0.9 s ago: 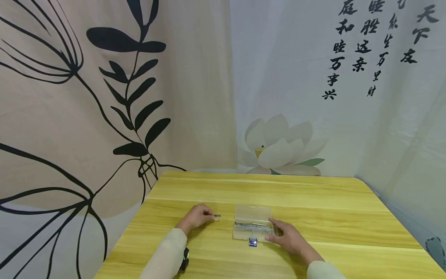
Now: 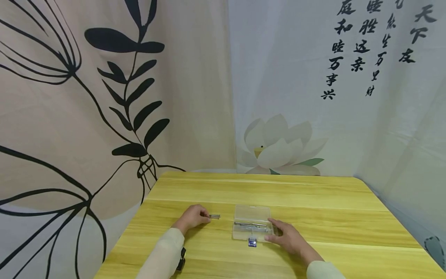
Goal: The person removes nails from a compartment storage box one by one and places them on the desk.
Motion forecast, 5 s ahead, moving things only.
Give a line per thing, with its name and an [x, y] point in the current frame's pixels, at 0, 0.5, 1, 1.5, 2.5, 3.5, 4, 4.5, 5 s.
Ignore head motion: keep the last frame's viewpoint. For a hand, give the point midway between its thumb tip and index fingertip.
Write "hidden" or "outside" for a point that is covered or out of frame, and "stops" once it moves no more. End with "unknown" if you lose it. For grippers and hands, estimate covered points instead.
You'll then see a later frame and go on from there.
left hand: [206, 219] [207, 215] [214, 209] [226, 208] [241, 216] [242, 221] stops

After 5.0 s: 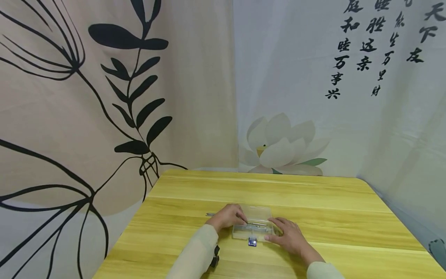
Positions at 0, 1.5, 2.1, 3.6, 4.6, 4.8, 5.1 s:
thin silver nail: hidden hidden [247, 211] [215, 212] [214, 219] stops
left hand: [242, 224] [244, 225] [237, 214] [208, 211] [206, 218] stops

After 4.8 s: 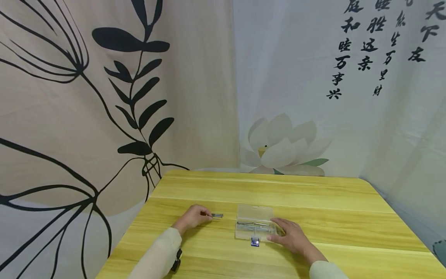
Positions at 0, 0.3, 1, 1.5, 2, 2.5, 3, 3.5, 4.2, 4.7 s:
left hand: [208, 219] [207, 220] [204, 219] [206, 217] [214, 208] [233, 206] [244, 213] [249, 218] [250, 223] [250, 223]

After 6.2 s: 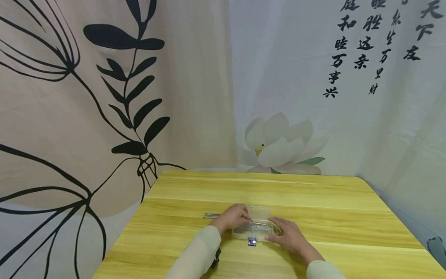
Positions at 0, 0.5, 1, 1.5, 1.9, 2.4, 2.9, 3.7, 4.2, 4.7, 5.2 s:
thin silver nail: hidden hidden hidden hidden hidden [248, 212] [234, 206] [214, 212] [210, 219] [208, 225] [208, 223]
left hand: [248, 224] [248, 225] [248, 225] [248, 225] [249, 225] [242, 213] [229, 206] [208, 212] [207, 219] [202, 224] [200, 222]

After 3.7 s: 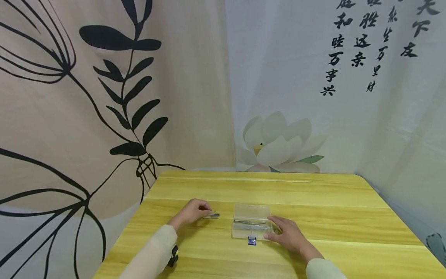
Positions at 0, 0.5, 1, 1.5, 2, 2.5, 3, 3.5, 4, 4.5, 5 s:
thin silver nail: [213, 212] [209, 218] [207, 224] [207, 222] stops
left hand: [207, 212] [206, 219] [201, 224] [199, 221] [203, 218] [209, 211] [228, 209] [241, 213] [246, 217] [247, 221] [247, 222]

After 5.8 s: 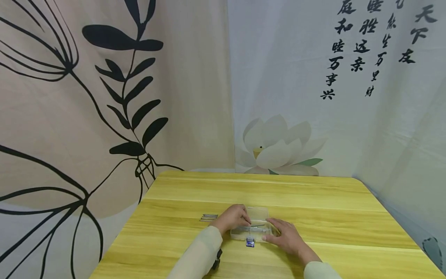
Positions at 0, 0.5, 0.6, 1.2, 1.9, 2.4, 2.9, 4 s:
thin silver nail: hidden hidden hidden [256, 227] [255, 227] [251, 219] [242, 214] [217, 210]
left hand: [246, 225] [245, 226] [245, 226] [246, 227] [244, 225] [238, 218] [231, 213] [207, 210]

